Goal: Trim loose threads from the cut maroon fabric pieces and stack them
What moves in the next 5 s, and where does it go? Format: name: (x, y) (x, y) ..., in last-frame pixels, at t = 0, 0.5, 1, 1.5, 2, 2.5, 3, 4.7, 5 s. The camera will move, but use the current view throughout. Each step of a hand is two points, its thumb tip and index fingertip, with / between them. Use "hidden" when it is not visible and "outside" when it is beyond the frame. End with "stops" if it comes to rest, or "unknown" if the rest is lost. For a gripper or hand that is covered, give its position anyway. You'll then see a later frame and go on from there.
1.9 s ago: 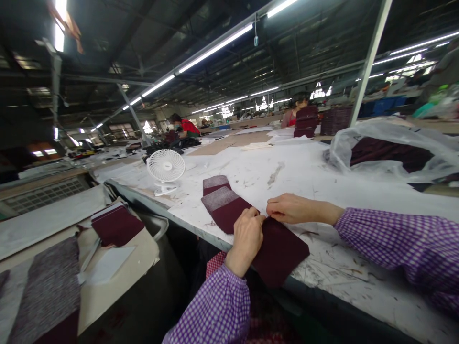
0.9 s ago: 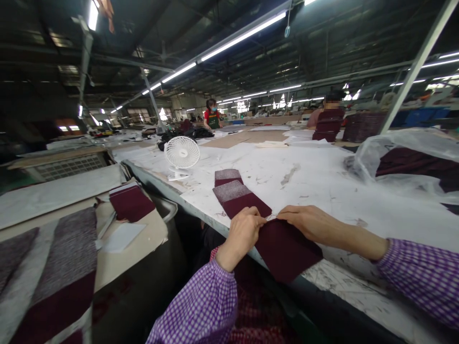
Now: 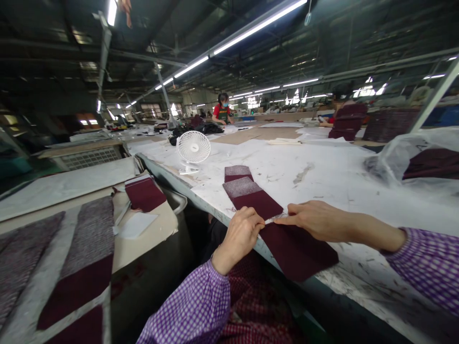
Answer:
maroon fabric piece: (298, 250) (298, 251) (297, 250) (299, 257) (302, 240) (315, 214) (325, 200) (324, 195) (324, 195)
maroon fabric piece: (255, 202) (255, 202) (255, 202) (255, 202) (255, 202) (255, 202) (261, 201) (230, 189) (256, 198)
left hand: (263, 223)/(264, 228) (256, 220)/(259, 223) (256, 226)/(259, 229) (255, 218)/(263, 212) (269, 214)/(272, 213) (273, 220)/(270, 214) (256, 205)/(261, 208) (220, 186)/(224, 187) (231, 182)/(235, 181)
right hand: (305, 218)/(273, 221) (297, 219)/(267, 223) (290, 220)/(266, 224) (285, 223)/(260, 225) (292, 228)/(279, 219) (312, 195)/(303, 189) (313, 179)/(306, 179) (274, 195)/(277, 217) (283, 181)/(268, 216)

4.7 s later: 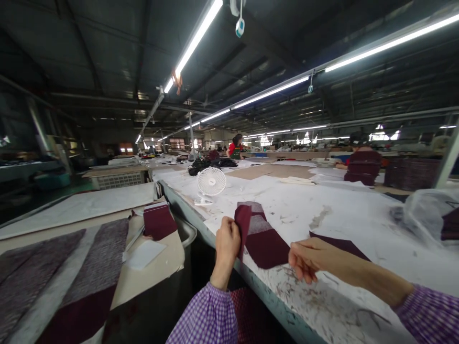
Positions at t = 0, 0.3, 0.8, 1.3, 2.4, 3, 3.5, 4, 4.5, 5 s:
maroon fabric piece: (243, 227) (269, 241) (308, 289) (316, 301) (328, 303) (332, 303) (327, 300) (320, 300) (317, 300) (311, 296)
left hand: (234, 223)/(237, 225) (245, 222)/(249, 220) (271, 265)/(276, 270) (300, 243)/(294, 254) (305, 262)/(310, 257) (301, 261)/(308, 270) (288, 264)/(295, 272) (283, 267)/(284, 272) (274, 266)/(274, 268) (267, 262)/(271, 270)
right hand: (288, 242)/(292, 266) (297, 228)/(282, 264) (301, 267)/(286, 254) (311, 280)/(301, 267) (318, 257)/(317, 262) (325, 255)/(316, 258) (318, 264)/(305, 268) (321, 266)/(290, 267) (319, 264)/(286, 268) (310, 268)/(274, 270)

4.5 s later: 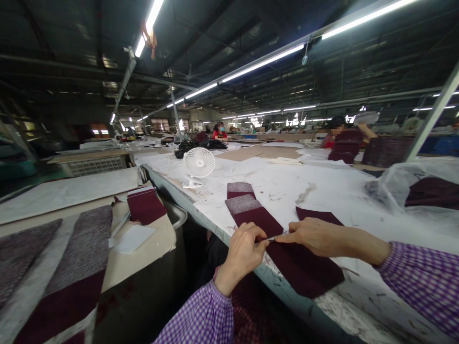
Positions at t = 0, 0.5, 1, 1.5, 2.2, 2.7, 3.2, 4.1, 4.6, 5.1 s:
maroon fabric piece: (306, 268) (303, 265) (311, 244) (332, 220) stops
left hand: (264, 240)/(264, 241) (258, 236)/(261, 243) (263, 234)/(262, 235) (246, 219)/(250, 223) (241, 220)/(246, 225) (242, 218)/(246, 222) (242, 218)/(246, 220) (244, 206)/(241, 211) (243, 211)/(244, 217) (249, 223)/(251, 227)
right hand: (306, 235)/(275, 240) (297, 239)/(264, 243) (301, 223)/(304, 226) (281, 209)/(279, 214) (272, 194)/(274, 204) (259, 218)/(261, 220) (259, 214)/(262, 216) (259, 199)/(263, 200) (241, 193)/(239, 195) (231, 190)/(236, 191)

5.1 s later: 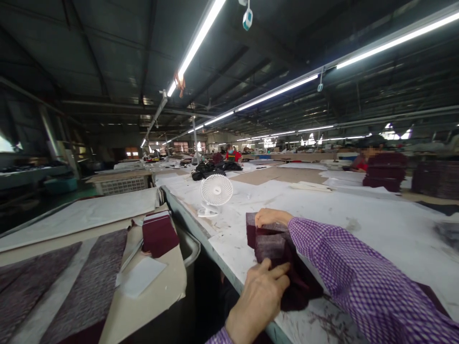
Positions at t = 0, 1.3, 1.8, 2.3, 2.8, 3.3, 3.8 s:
bunch of grey-edged maroon fabric pieces: (288, 272) (278, 256) (281, 260) (284, 266) (285, 268) (288, 273) (290, 273)
left hand: (281, 284)/(284, 289) (251, 233)/(255, 246) unknown
right hand: (252, 226)/(257, 227) (255, 227)/(251, 229) (259, 213)/(256, 214) (273, 236)/(268, 236) (296, 252)/(292, 260) (306, 258)/(309, 267) (280, 244)/(294, 247)

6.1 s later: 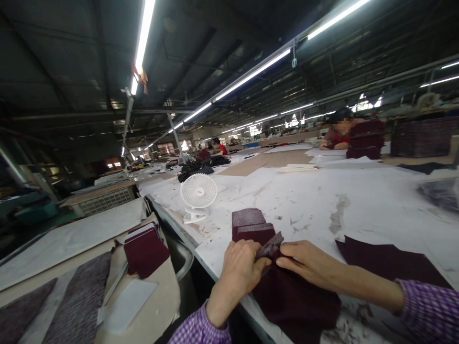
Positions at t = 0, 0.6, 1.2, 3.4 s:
bunch of grey-edged maroon fabric pieces: (296, 294) (302, 298) (322, 301) (308, 302)
maroon fabric piece with grey band: hidden (264, 276) (248, 266) (247, 272)
left hand: (268, 259)/(261, 262) (268, 258)/(270, 266) (234, 246)/(235, 252) (247, 302)/(262, 295)
right hand: (275, 259)/(290, 267) (283, 260)/(298, 271) (314, 268)/(328, 283) (279, 257)/(302, 256)

